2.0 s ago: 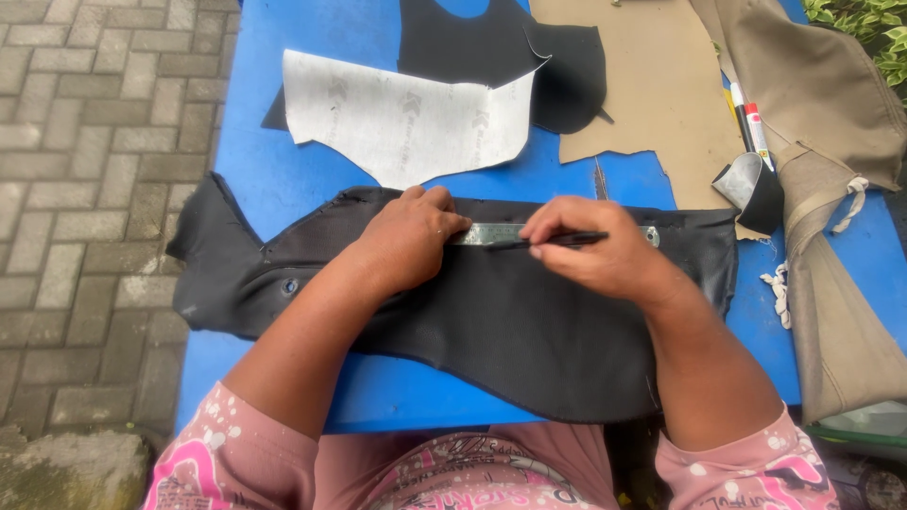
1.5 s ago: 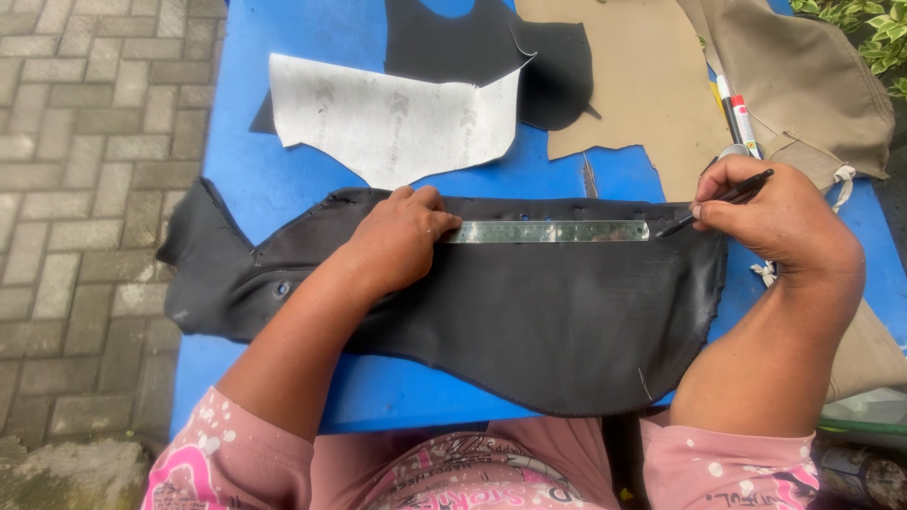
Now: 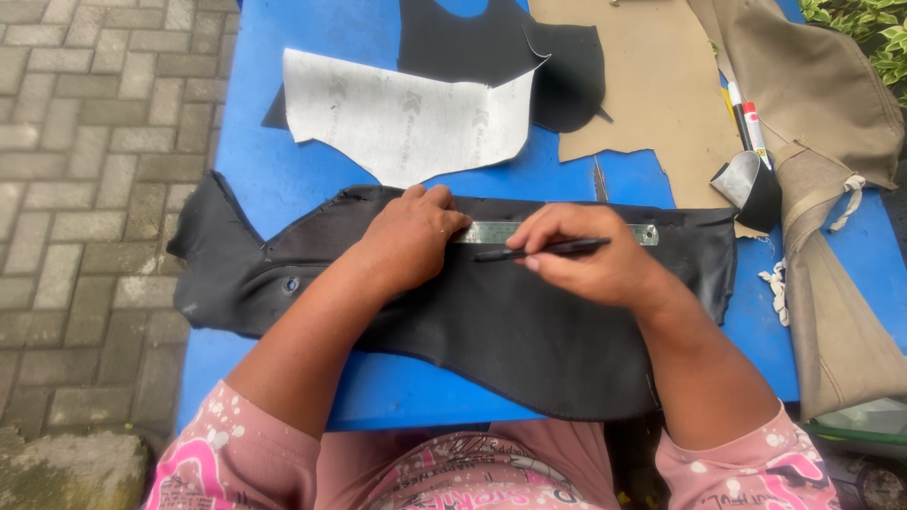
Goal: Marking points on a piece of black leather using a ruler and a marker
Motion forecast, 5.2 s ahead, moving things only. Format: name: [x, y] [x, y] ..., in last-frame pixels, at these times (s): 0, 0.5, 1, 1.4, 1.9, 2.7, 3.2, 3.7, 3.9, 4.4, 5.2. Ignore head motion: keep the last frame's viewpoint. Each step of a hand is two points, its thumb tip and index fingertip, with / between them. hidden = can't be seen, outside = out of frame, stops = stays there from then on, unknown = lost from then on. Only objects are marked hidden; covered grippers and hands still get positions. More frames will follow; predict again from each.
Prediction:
black marker pen: [541, 249] [525, 250] [708, 210] [547, 242] [589, 236] [534, 253] [649, 228] [620, 217] [522, 254] [661, 227] [511, 263]
steel ruler: [513, 232] [536, 234] [537, 234] [515, 233] [534, 233] stops
left hand: [442, 233]/[460, 224] [442, 233]/[458, 225] [440, 234]/[470, 221] [445, 232]/[459, 226] [444, 234]/[458, 228] [446, 232]/[494, 187] [454, 234]/[480, 217] [459, 233]/[480, 218] [450, 235]/[471, 224] [447, 235]/[471, 224] [436, 237]/[463, 228]
right hand: [522, 264]/[527, 252] [508, 256]/[504, 254] [694, 218]/[686, 217] [525, 258]/[531, 246] [576, 253]/[569, 247] [513, 266]/[514, 263] [634, 244]/[633, 240] [590, 229]/[596, 213] [497, 269]/[501, 258] [647, 238]/[637, 234] [500, 271]/[490, 268]

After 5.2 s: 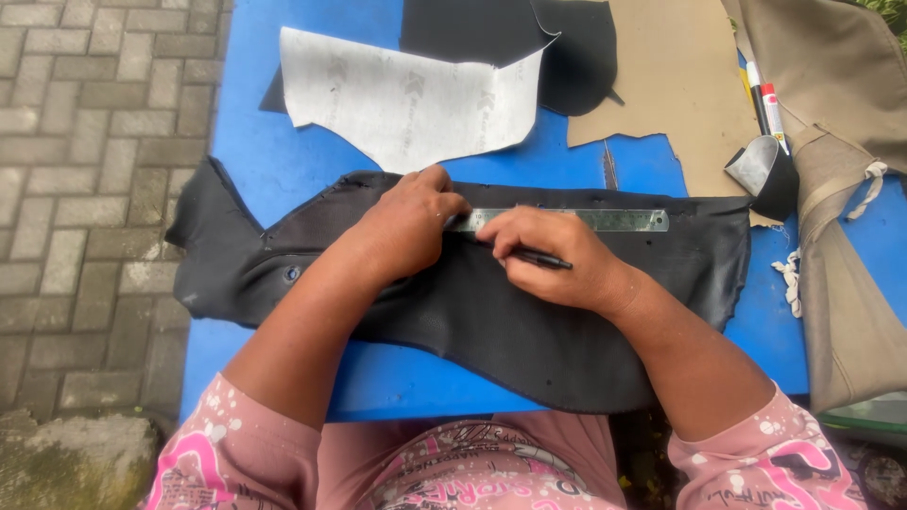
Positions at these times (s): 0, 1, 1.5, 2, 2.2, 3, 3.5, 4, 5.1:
black marker pen: [519, 252] [604, 215] [548, 246] [745, 245] [701, 253] [585, 249] [711, 227] [674, 197] [707, 216]
left hand: [441, 224]/[469, 215] [434, 220]/[459, 213] [437, 223]/[459, 216] [438, 228]/[472, 215] [438, 221]/[471, 209] [444, 215]/[457, 207] [446, 212]/[461, 210] [451, 218]/[462, 200] [438, 211]/[442, 227]
right hand: [507, 260]/[497, 258] [567, 234]/[581, 215] [528, 253]/[529, 251] [722, 246]/[726, 246] [671, 252]/[678, 247] [563, 252]/[569, 249] [682, 225]/[692, 221] [655, 201]/[652, 189] [682, 215]/[688, 210]

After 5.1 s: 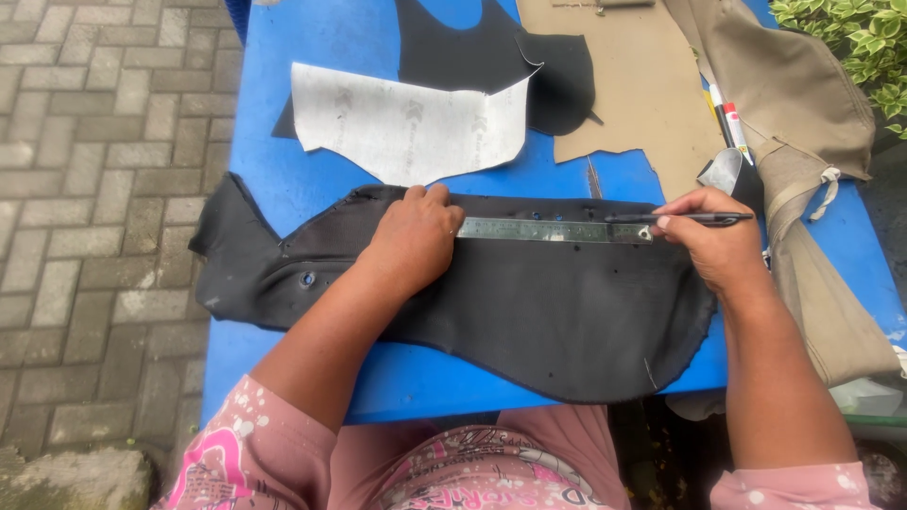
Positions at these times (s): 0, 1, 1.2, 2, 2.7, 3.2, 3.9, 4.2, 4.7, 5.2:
black marker pen: [680, 218] [486, 219] [575, 214] [565, 268] [713, 266] [708, 244] [660, 276] [725, 280] [504, 273] [728, 283]
left hand: [436, 224]/[440, 238] [420, 246]/[418, 229] [420, 246]/[418, 228] [427, 240]/[434, 223] [422, 226]/[432, 235] [425, 232]/[439, 229] [419, 235]/[431, 223] stops
right hand: [659, 218]/[663, 214] [472, 229]/[473, 216] [562, 218]/[557, 209] [542, 271]/[551, 266] [694, 262]/[699, 256] [689, 237]/[692, 233] [642, 275]/[650, 270] [705, 275]/[713, 272] [489, 273]/[485, 269] [706, 275]/[716, 272]

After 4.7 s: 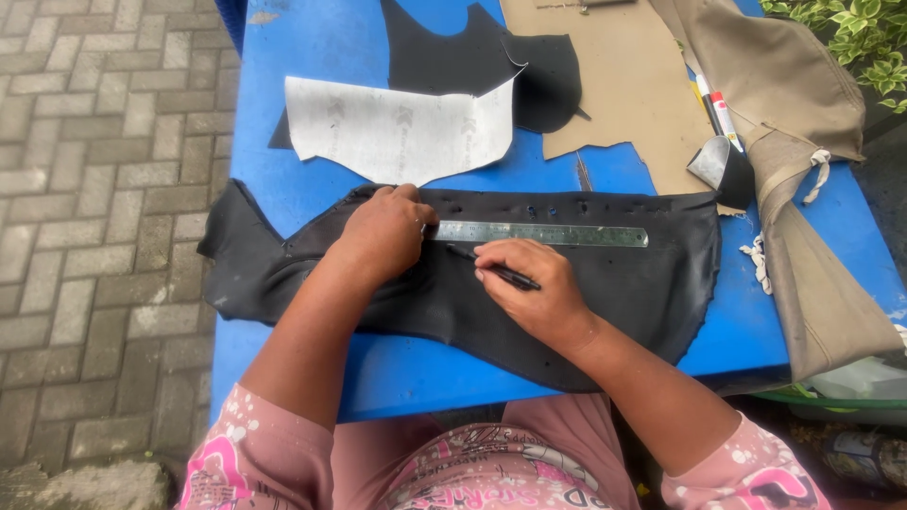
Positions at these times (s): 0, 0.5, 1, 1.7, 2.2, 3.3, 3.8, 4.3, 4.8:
black marker pen: [495, 268] [721, 268] [552, 225] [707, 220] [477, 195] [720, 221] [465, 281] [634, 275] [677, 243]
left hand: [414, 234]/[427, 221] [413, 237]/[426, 223] [417, 241]/[430, 224] [422, 240]/[437, 231] [392, 244]/[388, 233] [398, 246]/[390, 225] [399, 242]/[406, 221] stops
right hand: [480, 269]/[476, 264] [700, 262]/[709, 258] [538, 230]/[539, 219] [684, 216]/[691, 211] [461, 200]/[465, 188] [700, 215]/[705, 213] [455, 288]/[448, 277] [630, 281]/[621, 270] [668, 245]/[664, 235]

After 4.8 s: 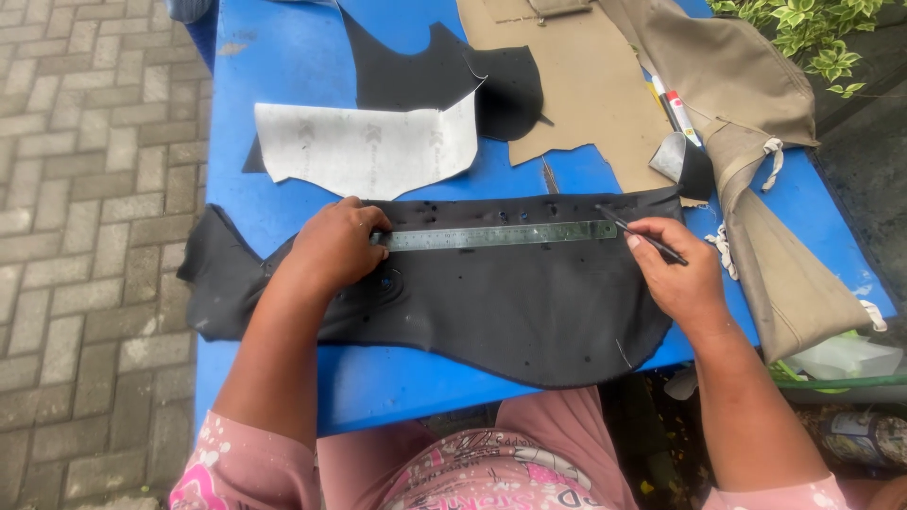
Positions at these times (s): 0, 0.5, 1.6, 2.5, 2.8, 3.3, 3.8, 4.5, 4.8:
black marker pen: [642, 235] [630, 229] [578, 233] [486, 264] [503, 282] [600, 271] [660, 252] [455, 217] [623, 218]
left hand: [380, 251]/[387, 231] [388, 256]/[391, 234] [388, 259]/[388, 240] [389, 257]/[388, 239] [389, 258]/[388, 240] [387, 259]/[389, 239] [389, 255]/[389, 238] [375, 259]/[369, 242] [375, 257]/[372, 240]
right hand: [634, 238]/[630, 229] [620, 214]/[619, 223] [572, 235]/[565, 226] [478, 269]/[473, 259] [495, 288]/[491, 281] [592, 273]/[588, 264] [644, 254]/[652, 239] [444, 219]/[445, 214] [617, 213]/[612, 212]

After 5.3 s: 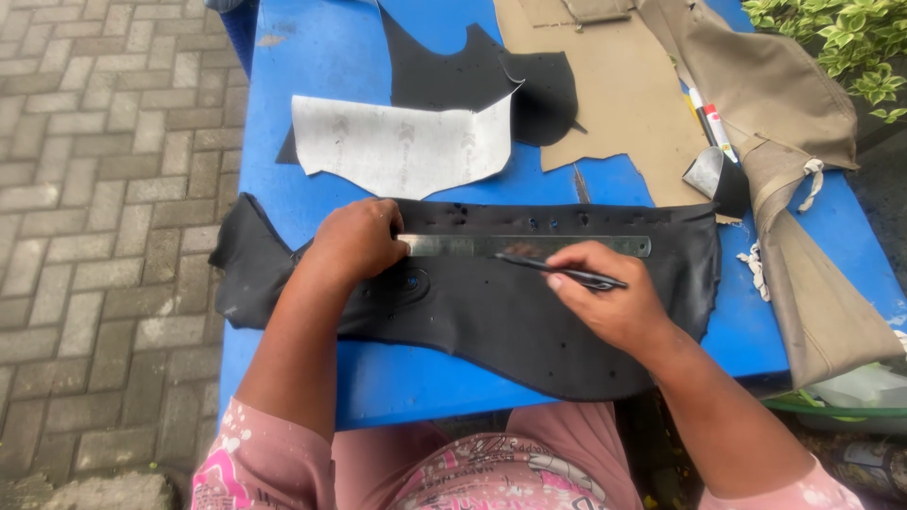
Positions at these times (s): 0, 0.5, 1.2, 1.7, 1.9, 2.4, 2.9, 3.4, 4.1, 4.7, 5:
black marker pen: [563, 271] [451, 274] [696, 255] [666, 231] [648, 237] [487, 236] [646, 248] [579, 286] [636, 291] [595, 296] [509, 295]
steel ruler: [522, 246] [522, 244] [533, 248] [544, 246] [542, 249] [536, 250] [524, 252] [532, 253] stops
left hand: [400, 250]/[392, 237] [395, 238]/[402, 227] [423, 245]/[423, 229] [434, 255]/[434, 237] [427, 258]/[427, 244] [418, 262]/[419, 243] [420, 263]/[416, 249] [423, 264]/[426, 241] stops
right hand: [551, 278]/[548, 262] [440, 279]/[430, 264] [684, 257]/[685, 241] [658, 226]/[650, 221] [636, 230]/[633, 227] [483, 234]/[481, 227] [642, 245]/[636, 237] [568, 293]/[563, 279] [635, 299]/[628, 283] [583, 300]/[578, 285] [508, 303]/[499, 288]

